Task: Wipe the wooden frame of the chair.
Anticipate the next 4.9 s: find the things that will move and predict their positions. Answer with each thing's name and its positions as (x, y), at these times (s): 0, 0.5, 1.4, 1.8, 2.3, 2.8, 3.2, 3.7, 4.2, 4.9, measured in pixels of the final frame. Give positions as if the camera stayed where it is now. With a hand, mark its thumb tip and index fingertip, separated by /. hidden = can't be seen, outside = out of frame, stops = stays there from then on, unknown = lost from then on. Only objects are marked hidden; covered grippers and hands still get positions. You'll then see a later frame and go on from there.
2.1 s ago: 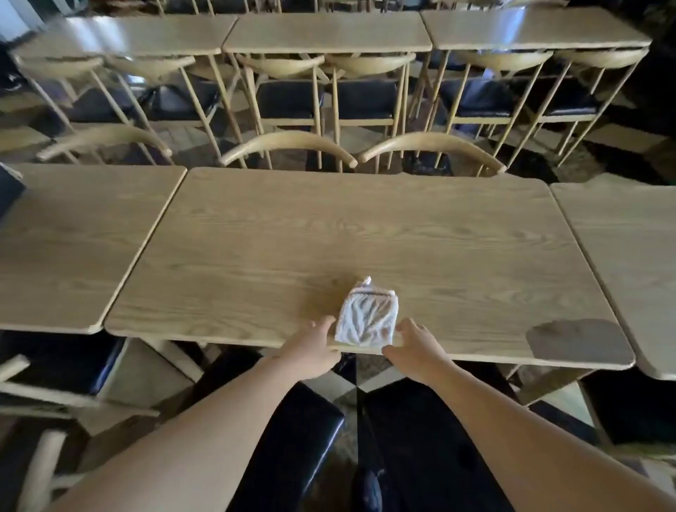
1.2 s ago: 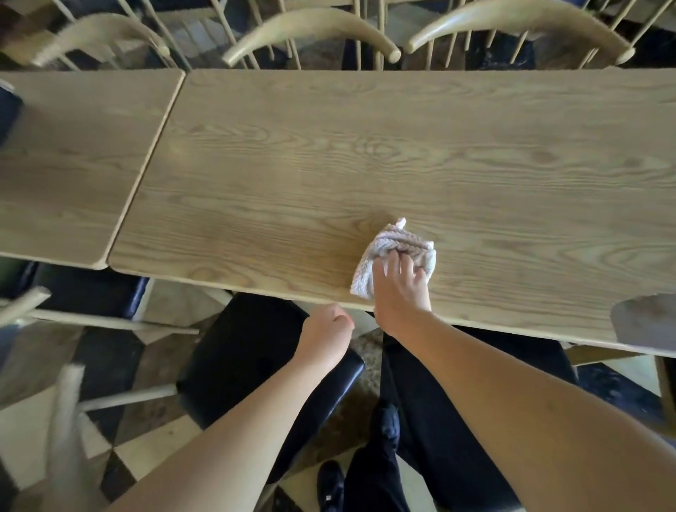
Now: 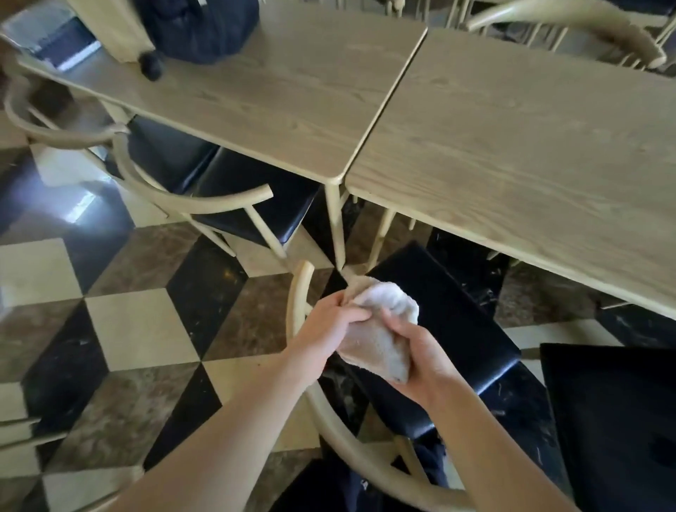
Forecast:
small white rag: (378, 327) (308, 268) (309, 407) (311, 269) (297, 372) (434, 480) (452, 497) (319, 411) (293, 266) (280, 378)
left hand: (373, 307)/(377, 297) (267, 256)/(278, 259) (283, 271)/(277, 290) (260, 259)/(293, 269) (275, 258)/(276, 255) (318, 393)/(318, 367) (336, 397)/(331, 376) (299, 328)/(310, 307) (230, 308)/(256, 299) (214, 286)/(257, 279)
right hand: (378, 307)/(360, 313) (295, 280)/(309, 255) (304, 427)/(315, 371) (301, 268)/(302, 263) (298, 404)/(293, 353) (452, 501)/(422, 454) outside/(421, 471) (305, 437)/(305, 386) (285, 285)/(275, 261) (298, 409)/(278, 411)

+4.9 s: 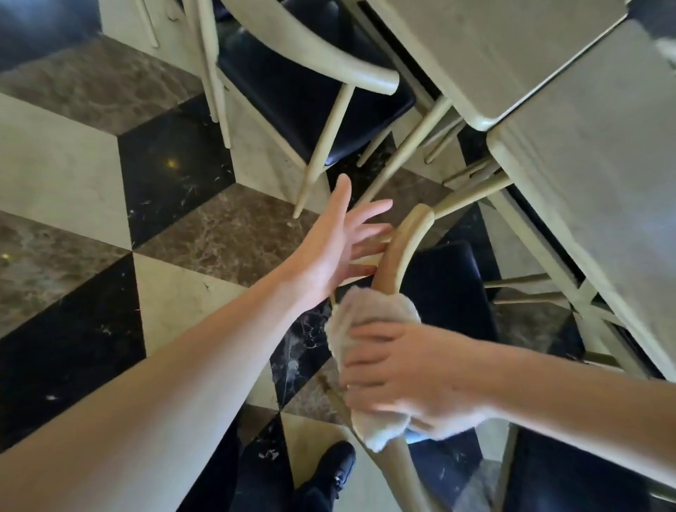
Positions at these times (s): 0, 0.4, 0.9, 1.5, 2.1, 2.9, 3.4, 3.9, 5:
small white rag: (370, 359) (389, 268) (370, 370) (400, 383) outside outside (413, 320) (425, 274) (364, 273)
left hand: (343, 178)/(390, 201) (385, 146)/(413, 185) (374, 136)/(409, 179) (450, 243)/(438, 212) (417, 399)/(414, 362) (409, 432)/(408, 397) (415, 263)/(423, 246) (453, 243)/(449, 244) (436, 242)/(427, 247)
right hand: (395, 419)/(357, 407) (382, 310)/(352, 314) (398, 422)/(355, 417) (419, 455)/(387, 431) outside outside (407, 315)/(406, 300) (404, 264)/(413, 237) (349, 296)/(358, 266)

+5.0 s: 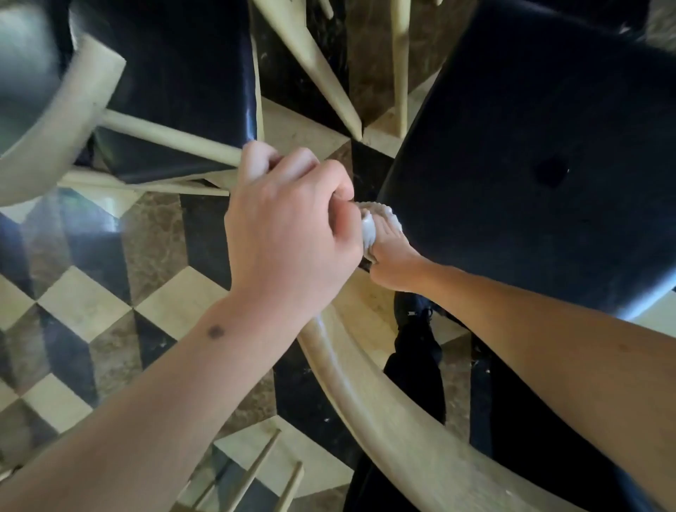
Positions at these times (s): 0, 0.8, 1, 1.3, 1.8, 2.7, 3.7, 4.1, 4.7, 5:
small white rag: (374, 227) (368, 242) (360, 240) (350, 251) (353, 239) (403, 222) (664, 450) (637, 473) (572, 389) outside
left hand: (333, 194)/(339, 203) (317, 205)/(331, 195) (304, 193)/(327, 157) (302, 203)/(324, 170) (319, 187)/(331, 162) (327, 218)/(313, 189) outside outside outside outside
right hand: (380, 268)/(363, 224) (312, 281)/(307, 249) (302, 275)/(302, 252) (344, 256)/(336, 259) (300, 271)/(298, 249) (406, 257)/(388, 226) outside/(615, 438) (617, 491)/(621, 485) (573, 408)/(562, 402) (655, 470)/outside

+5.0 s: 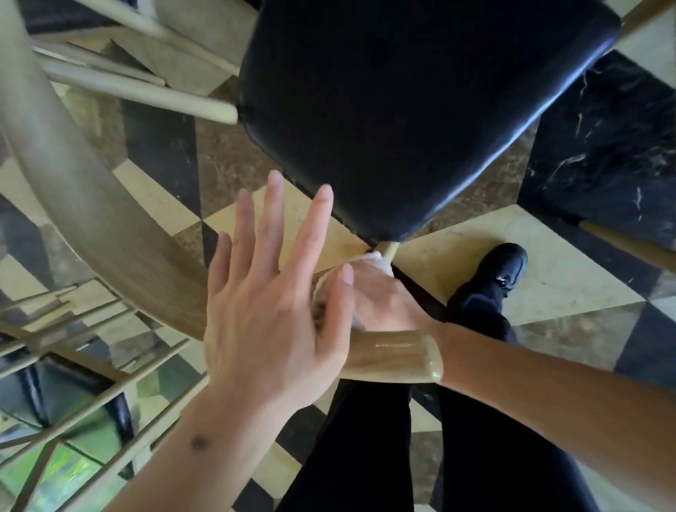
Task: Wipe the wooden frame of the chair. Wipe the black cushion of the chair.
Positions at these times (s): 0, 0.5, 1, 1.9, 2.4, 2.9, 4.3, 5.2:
small white rag: (357, 280) (379, 256) (405, 224) outside outside outside (411, 202) (267, 96)
left hand: (341, 265)/(319, 187) (345, 265)/(325, 189) (375, 270)/(353, 194) (327, 5)/outside (326, 10)/outside (328, 10)/outside (312, 102)/(339, 60) outside
right hand: (341, 277)/(352, 308) (373, 261)/(365, 257) (411, 257)/(389, 220) outside outside outside (382, 184)/(433, 178) (247, 134)/(244, 95)

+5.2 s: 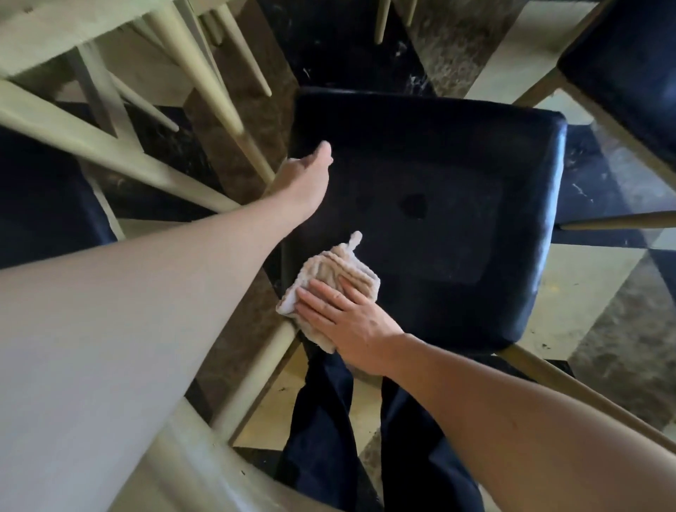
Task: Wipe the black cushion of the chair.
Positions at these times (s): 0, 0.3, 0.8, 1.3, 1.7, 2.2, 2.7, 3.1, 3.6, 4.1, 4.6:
small white rag: (330, 290) (306, 237) (434, 96) (363, 191) (367, 325) (445, 296) (517, 123) (443, 179) (443, 300) (505, 119) (313, 230)
left hand: (327, 144)/(335, 163) (272, 130)/(281, 133) (270, 157)/(273, 122) (275, 197)/(302, 147) (303, 207)/(325, 159) (352, 217)/(340, 170) (375, 248)/(350, 175) (357, 250)/(351, 176) (345, 247)/(348, 174) (342, 199)/(354, 158) (287, 148)/(282, 136)
right hand: (333, 334)/(304, 301) (311, 277)/(280, 250) (409, 108)/(415, 77) (355, 241)/(334, 197) (388, 361)/(349, 332) (482, 320)/(429, 308) (501, 162)/(489, 112) (421, 214)/(418, 167) (478, 324)/(428, 313) (463, 145)/(477, 93) (332, 271)/(294, 247)

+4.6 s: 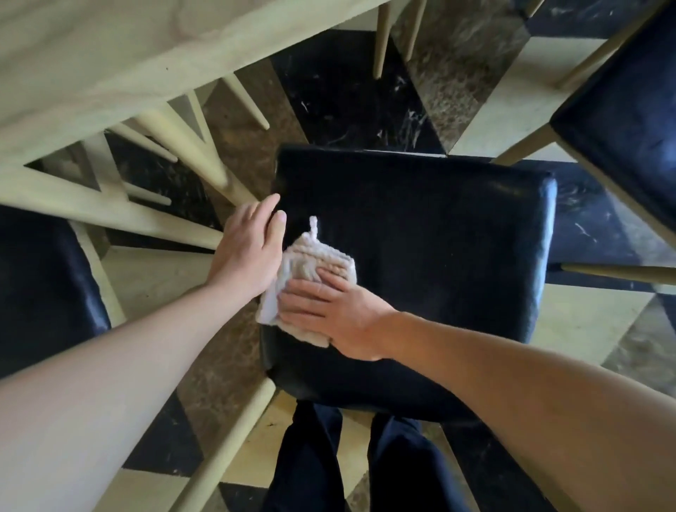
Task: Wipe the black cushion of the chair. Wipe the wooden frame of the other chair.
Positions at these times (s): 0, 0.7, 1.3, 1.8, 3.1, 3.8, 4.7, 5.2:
small white rag: (307, 287) (557, 184) (442, 371) (319, 314) (420, 340) hidden hidden hidden
left hand: (278, 210)/(277, 193) (357, 241)/(348, 210) (333, 261)/(351, 218) (330, 225)/(335, 206) (376, 313)/(381, 259) unknown
right hand: (326, 330)/(286, 306) (545, 225)/(533, 177) (405, 391)/(436, 345) (352, 330)/(302, 323) (424, 371)/(403, 318) unknown

